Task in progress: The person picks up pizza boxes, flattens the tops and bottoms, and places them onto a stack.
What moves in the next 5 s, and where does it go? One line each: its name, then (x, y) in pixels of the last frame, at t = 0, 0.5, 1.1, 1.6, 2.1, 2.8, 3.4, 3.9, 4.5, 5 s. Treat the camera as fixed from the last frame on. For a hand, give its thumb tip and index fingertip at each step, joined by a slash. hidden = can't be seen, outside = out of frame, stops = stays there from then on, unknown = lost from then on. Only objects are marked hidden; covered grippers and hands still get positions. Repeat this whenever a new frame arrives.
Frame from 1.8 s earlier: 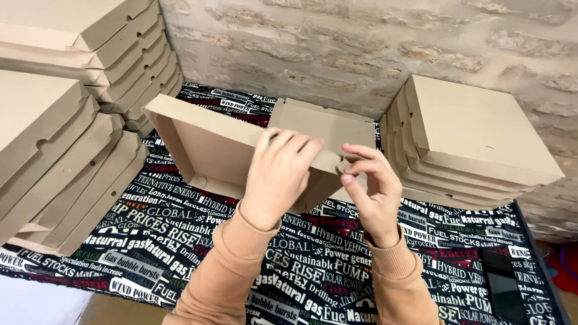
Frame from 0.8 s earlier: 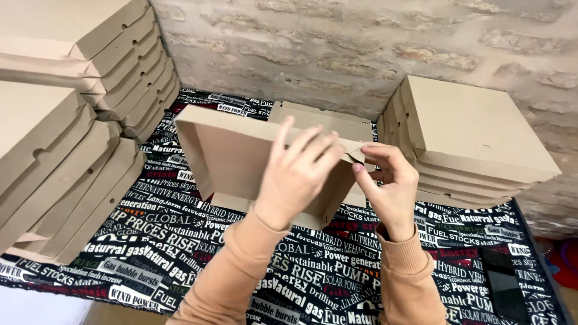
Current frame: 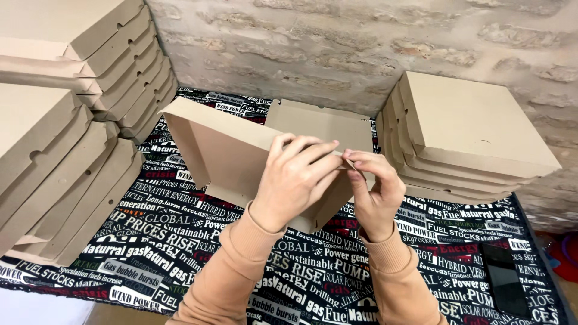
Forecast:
brown cardboard pizza box bottom: (253, 162) (248, 170) (275, 163) (254, 162) (252, 163) (272, 177) (325, 119) (319, 145) stops
left hand: (339, 165)/(339, 161) (289, 146)/(315, 142) (207, 126)/(197, 91) (332, 156)/(340, 151) (328, 166)/(337, 159) (212, 164)/(239, 144) (243, 146)/(259, 145) (280, 170)/(282, 171) (281, 171)/(283, 174) (284, 170)/(285, 176)
right hand: (349, 166)/(354, 164) (350, 184)/(360, 151) (356, 169)/(365, 151) (347, 159)/(358, 157) (356, 174)/(364, 174) (366, 171)/(355, 163) (375, 162)/(369, 149) (369, 180)/(356, 161) (366, 174)/(356, 159) (370, 176)/(357, 161)

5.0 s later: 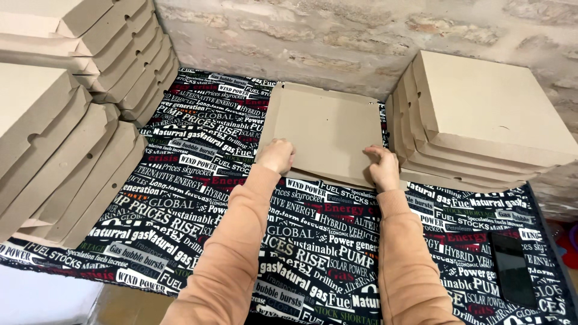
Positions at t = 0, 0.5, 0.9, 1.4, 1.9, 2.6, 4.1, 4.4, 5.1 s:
left hand: (289, 159)/(289, 165) (292, 175)/(290, 166) (268, 149)/(266, 141) (283, 171)/(277, 142) (299, 185)/(292, 149) (315, 185)/(323, 174) (268, 138)/(262, 133) (269, 145)/(261, 133) (276, 159)/(260, 135)
right hand: (377, 166)/(364, 150) (364, 161)/(362, 150) (333, 188)/(336, 154) (318, 184)/(320, 158) (338, 164)/(337, 148) (472, 138)/(503, 164) (367, 153)/(379, 155) (366, 146)/(377, 154) (355, 181)/(367, 158)

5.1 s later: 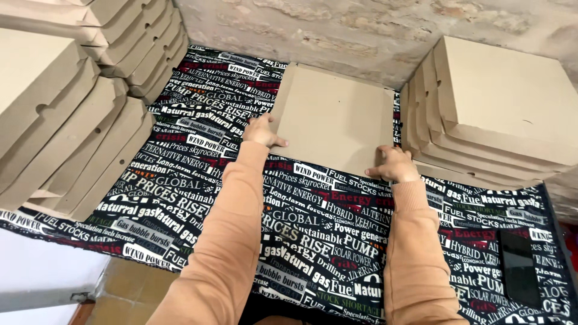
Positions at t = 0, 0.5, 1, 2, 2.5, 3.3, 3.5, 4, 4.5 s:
brown cardboard pizza box bottom: (335, 117) (326, 179) stops
brown cardboard pizza box lid: (513, 96) (513, 96) (496, 101) (276, 123) (211, 179) (205, 165) (200, 150) (206, 97) (342, 134)
brown cardboard pizza box bottom: hidden hidden hidden hidden hidden hidden (220, 199) (214, 160) (202, 154)
left hand: (287, 146)/(271, 121) (306, 169)/(309, 143) (475, 145)/(453, 109) (221, 181)/(197, 142) (161, 212)/(144, 193) (193, 218)/(183, 209) (239, 226)/(238, 216) (245, 207)/(242, 203) (195, 185)/(200, 184)
right hand: (366, 173)/(379, 150) (414, 129)/(415, 122) outside (347, 177)/(347, 160) (278, 232)/(274, 175) (260, 202)/(255, 191) (257, 178)/(250, 169) (280, 95)/(278, 81) (401, 115)/(431, 103)

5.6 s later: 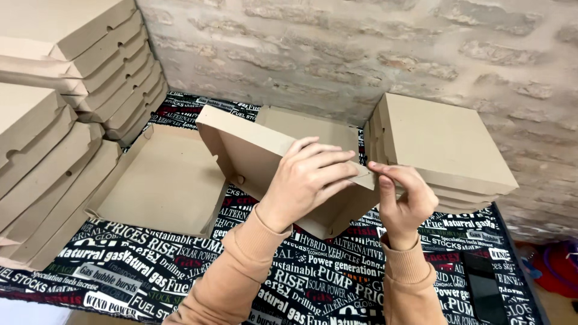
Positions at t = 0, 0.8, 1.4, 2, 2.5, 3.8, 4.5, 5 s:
brown cardboard pizza box lid: (278, 172) (306, 176) (295, 156) (279, 154) (281, 163) (255, 156) (279, 161) (245, 161)
left hand: (354, 178)/(356, 171) (243, 137)/(252, 134) (220, 100)/(208, 88) (215, 104)/(208, 91) (247, 136)/(257, 114) (279, 148)/(311, 140) (213, 100)/(196, 93) (321, 181)/(336, 164)
right hand: (380, 170)/(381, 169) (380, 212)/(387, 178) (400, 182)/(410, 167) (363, 171)/(371, 157) (351, 176)/(362, 165) (397, 176)/(373, 166) (363, 181)/(365, 167) (337, 174)/(350, 177)

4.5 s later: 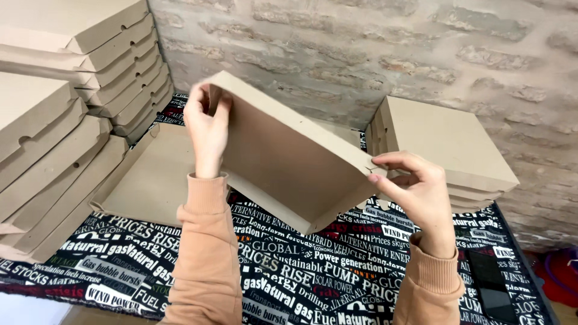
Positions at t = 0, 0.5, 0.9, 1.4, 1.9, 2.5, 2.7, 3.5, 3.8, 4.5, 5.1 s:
brown cardboard pizza box lid: (289, 155) (257, 154) (261, 154) (252, 145) (284, 141) (270, 142) (257, 144) (260, 150) (270, 161) (319, 120) (310, 152)
left hand: (226, 97)/(210, 89) (332, 172)/(347, 156) (335, 167)/(338, 158) (299, 151)/(327, 137) (215, 87)/(212, 82) (273, 145)/(302, 110) (331, 159)/(337, 149) (336, 153)/(330, 152) (232, 141)/(255, 122) (315, 139)/(333, 129) (326, 180)/(328, 159)
right hand: (371, 175)/(373, 161) (346, 168)/(359, 170) (357, 161)/(361, 164) (365, 168)/(369, 147) (374, 165)/(379, 149) (346, 156)/(353, 155) (350, 156)/(352, 151) (366, 154)/(366, 154) (383, 146)/(381, 147) (377, 150)/(345, 141) (359, 164)/(361, 156)

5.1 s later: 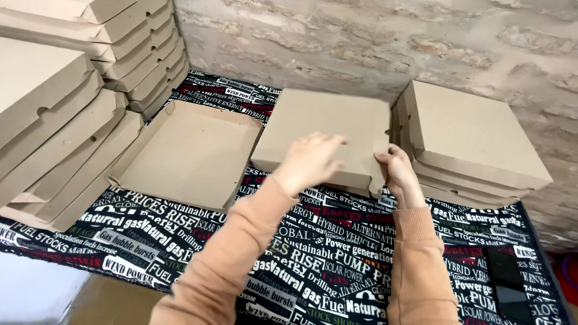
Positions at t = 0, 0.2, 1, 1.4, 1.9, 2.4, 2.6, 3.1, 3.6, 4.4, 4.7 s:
brown cardboard pizza box lid: (325, 135) (325, 138) (324, 143) (324, 142) (324, 140) (325, 137) (323, 137) (322, 138) (324, 138) (321, 139) (345, 139)
brown cardboard pizza box bottom: (188, 155) (188, 155) (188, 155) (188, 155) (188, 155) (188, 155) (188, 155) (188, 155) (188, 155) (163, 145) (230, 112)
left hand: (342, 166)/(344, 144) (300, 180)/(291, 155) (271, 154)/(261, 148) (266, 148)/(264, 144) (279, 160)/(271, 138) (276, 159)/(271, 145) (273, 160)/(268, 146) (295, 178)/(272, 148) (285, 173)/(277, 153) (241, 151)/(238, 155) (296, 163)/(296, 165)
right hand: (376, 151)/(379, 143) (374, 162)/(378, 153) (381, 176)/(383, 163) (379, 177)/(377, 158) (376, 170)/(380, 156) (370, 172)/(376, 158) (372, 173)/(372, 155) (371, 170)/(371, 153) (349, 180)/(362, 164) (320, 186)/(327, 163) (315, 160)/(322, 133)

